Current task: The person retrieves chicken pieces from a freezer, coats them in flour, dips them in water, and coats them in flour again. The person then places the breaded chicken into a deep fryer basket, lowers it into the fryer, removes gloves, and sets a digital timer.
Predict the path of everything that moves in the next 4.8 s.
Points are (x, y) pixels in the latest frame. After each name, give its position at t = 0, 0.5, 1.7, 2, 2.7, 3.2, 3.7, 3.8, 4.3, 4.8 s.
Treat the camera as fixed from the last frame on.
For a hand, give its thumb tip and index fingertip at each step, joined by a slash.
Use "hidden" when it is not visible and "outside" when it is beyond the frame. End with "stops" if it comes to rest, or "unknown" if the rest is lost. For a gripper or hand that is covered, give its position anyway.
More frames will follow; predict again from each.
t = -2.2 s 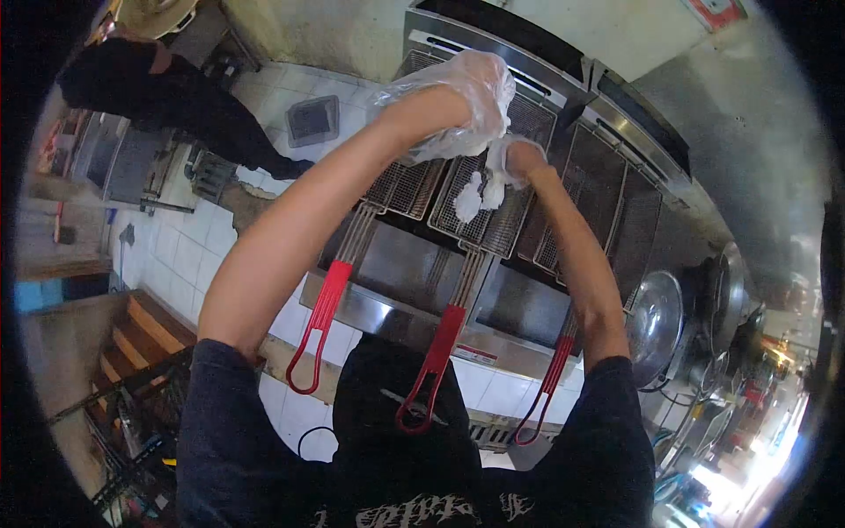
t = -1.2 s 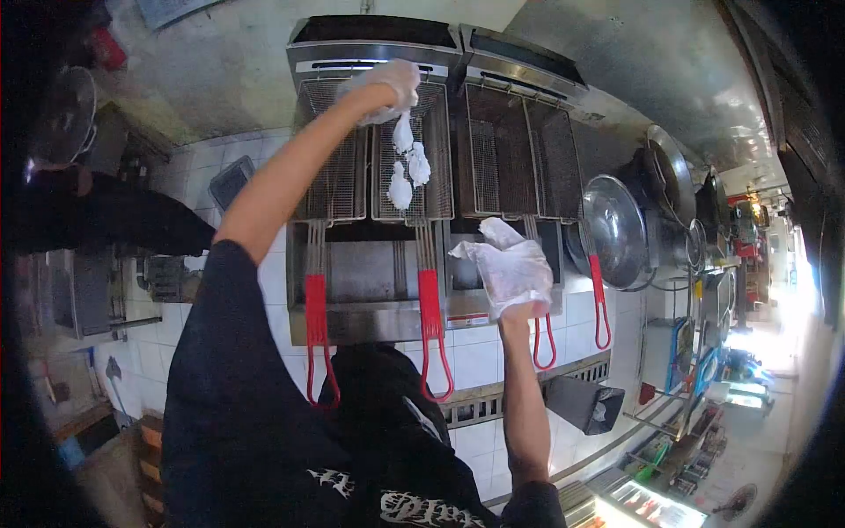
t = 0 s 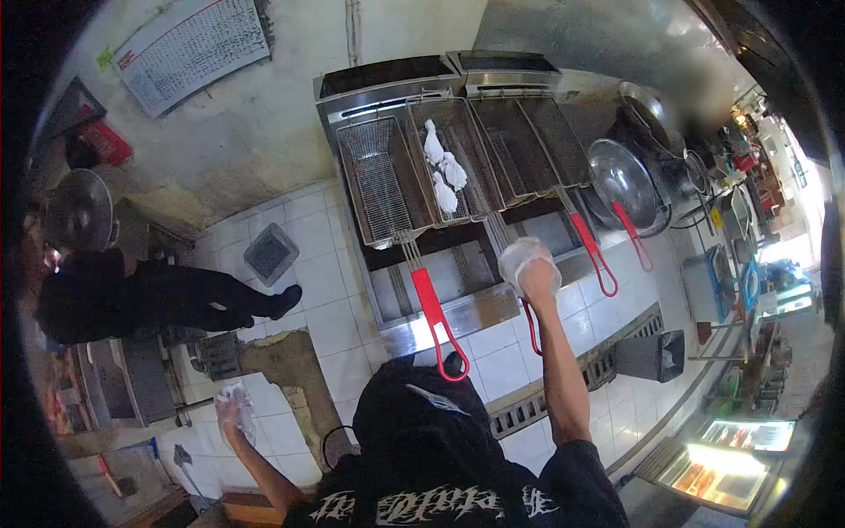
wire fryer basket with red handle: (449, 168) (449, 188) (482, 217) (482, 217) hidden hidden hidden hidden hidden hidden
left hand: (236, 397)/(234, 393) (232, 406)/(234, 405) (629, 366)/(617, 357) (670, 339)/(664, 342) (728, 283)/(729, 297) (749, 272)/(747, 277) (739, 303)/(734, 304) (737, 308)/(733, 307) (720, 333)/(719, 331) (722, 330)/(717, 330)
right hand: (513, 260)/(516, 255) (494, 268)/(496, 269) (579, 319)/(582, 301) (676, 326)/(678, 317) (736, 298)/(742, 293) (746, 285)/(747, 280) (742, 298)/(742, 298) (740, 299)/(741, 302) (738, 309)/(738, 319) (709, 339)/(709, 344)

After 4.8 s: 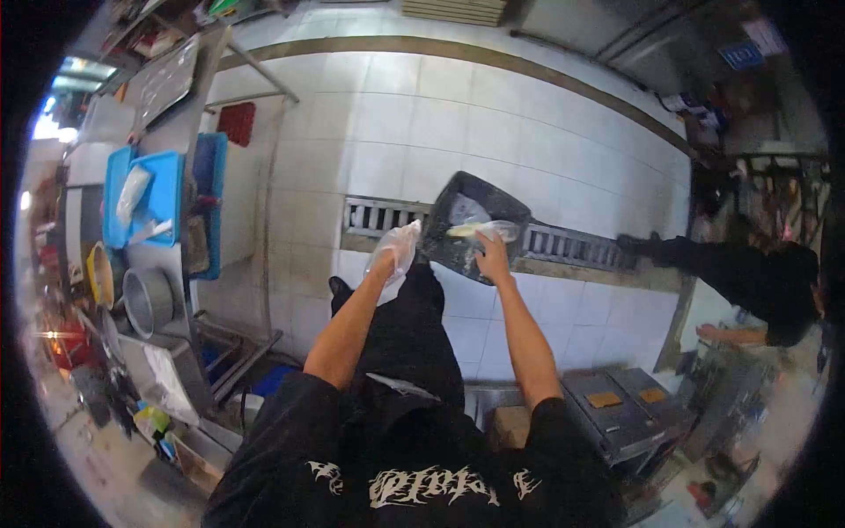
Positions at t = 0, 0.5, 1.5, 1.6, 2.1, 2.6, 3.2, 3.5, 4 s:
left hand: (419, 230)/(416, 231) (234, 317)/(219, 285) (172, 409)/(165, 404) (169, 410)/(164, 405) (181, 421)/(173, 413) (178, 432)/(159, 418) (170, 416)/(169, 413) (176, 412)/(180, 412) (144, 384)/(148, 389)
right hand: (482, 247)/(484, 234) (246, 269)/(239, 259) (153, 378)/(152, 375) (154, 378)/(154, 376) (153, 384)/(154, 382) (151, 385)/(151, 384) (166, 386)/(161, 387) (152, 378)/(147, 371) (97, 171)/(94, 167)

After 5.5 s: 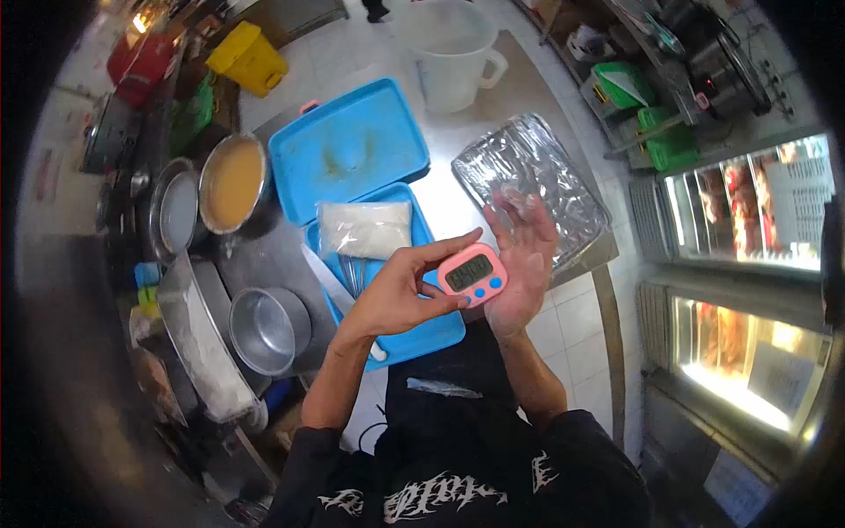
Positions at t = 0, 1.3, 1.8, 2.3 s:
pink digital timer: (471, 276) (434, 352) (436, 355) (437, 362)
left hand: (468, 300)/(477, 238) (432, 380)/(451, 308) (435, 383)/(453, 315) (437, 386)/(453, 324)
right hand: (540, 255)/(535, 195) (463, 376)/(510, 243) (442, 379)/(511, 251) (458, 391)/(513, 255)

